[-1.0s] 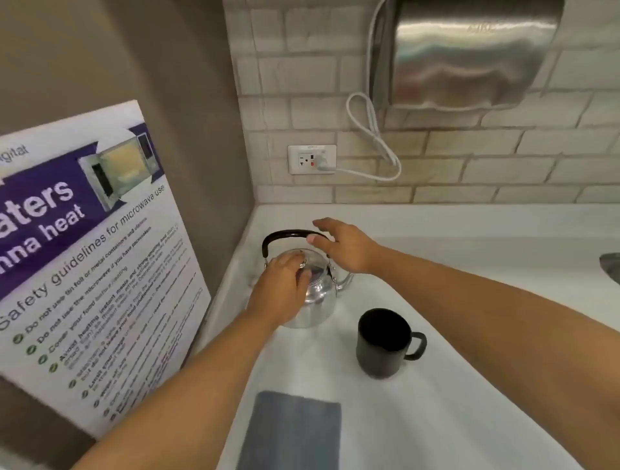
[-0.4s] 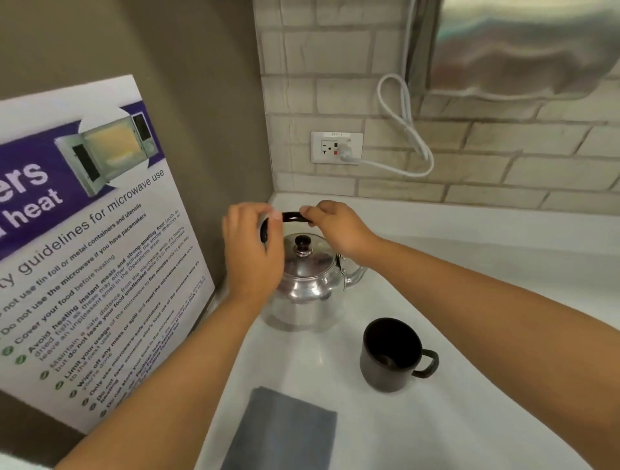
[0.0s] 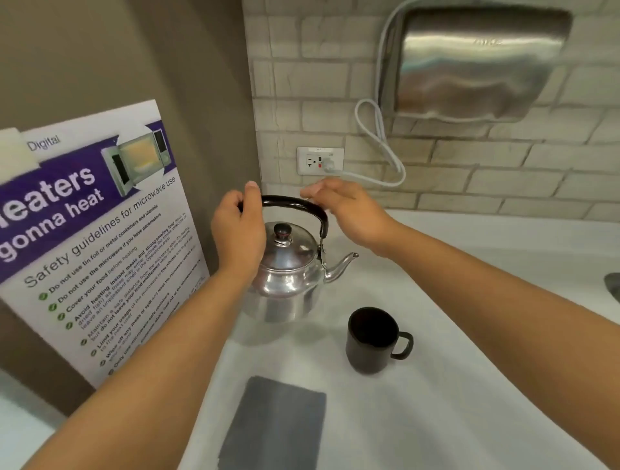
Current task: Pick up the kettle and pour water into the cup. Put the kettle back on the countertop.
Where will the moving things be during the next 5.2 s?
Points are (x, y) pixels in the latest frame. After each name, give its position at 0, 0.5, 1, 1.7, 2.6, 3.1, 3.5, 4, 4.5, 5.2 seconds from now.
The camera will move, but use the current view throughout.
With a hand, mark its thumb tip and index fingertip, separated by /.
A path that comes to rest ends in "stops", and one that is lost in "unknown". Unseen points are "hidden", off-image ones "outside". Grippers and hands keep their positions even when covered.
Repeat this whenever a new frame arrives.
silver kettle with black handle: (284, 273) (275, 316) (292, 322) (298, 304) (293, 294) (295, 305) (304, 310) (296, 280) (296, 272) (295, 275)
left hand: (251, 182)/(252, 214) (250, 223)/(249, 248) (292, 224)/(283, 247) (323, 211)/(317, 233) (328, 199)/(318, 223) (309, 213)/(299, 235) (295, 214)/(282, 235) (263, 204)/(257, 221) (272, 217)/(268, 231) (271, 227)/(278, 228)
right hand: (313, 190)/(302, 201) (400, 319)/(393, 344) (407, 321)/(407, 352) (409, 320)/(409, 350) (408, 318)/(406, 348) (407, 319)/(408, 350) (408, 319)/(410, 349) (397, 254)/(395, 273) (312, 231)/(319, 231) (313, 229)/(316, 235)

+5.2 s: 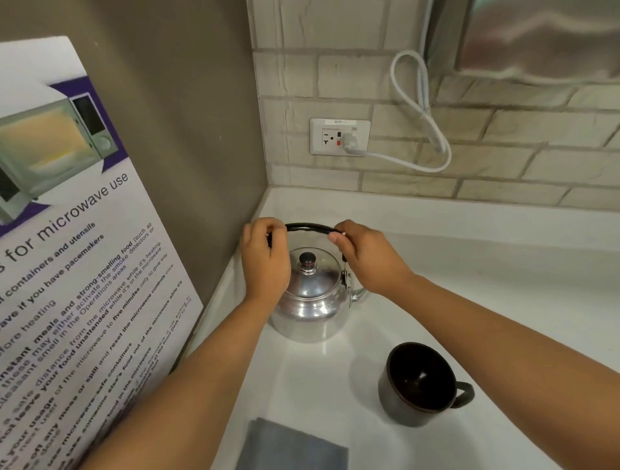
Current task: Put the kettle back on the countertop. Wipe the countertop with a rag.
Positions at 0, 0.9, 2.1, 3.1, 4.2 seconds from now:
gray folded rag: (294, 450) (294, 450) (315, 366) outside outside
left hand: (277, 228)/(287, 229) (287, 231)/(281, 253) (346, 396)/(331, 353) outside outside/(379, 438)
right hand: (333, 231)/(335, 238) (336, 238)/(332, 247) outside outside outside

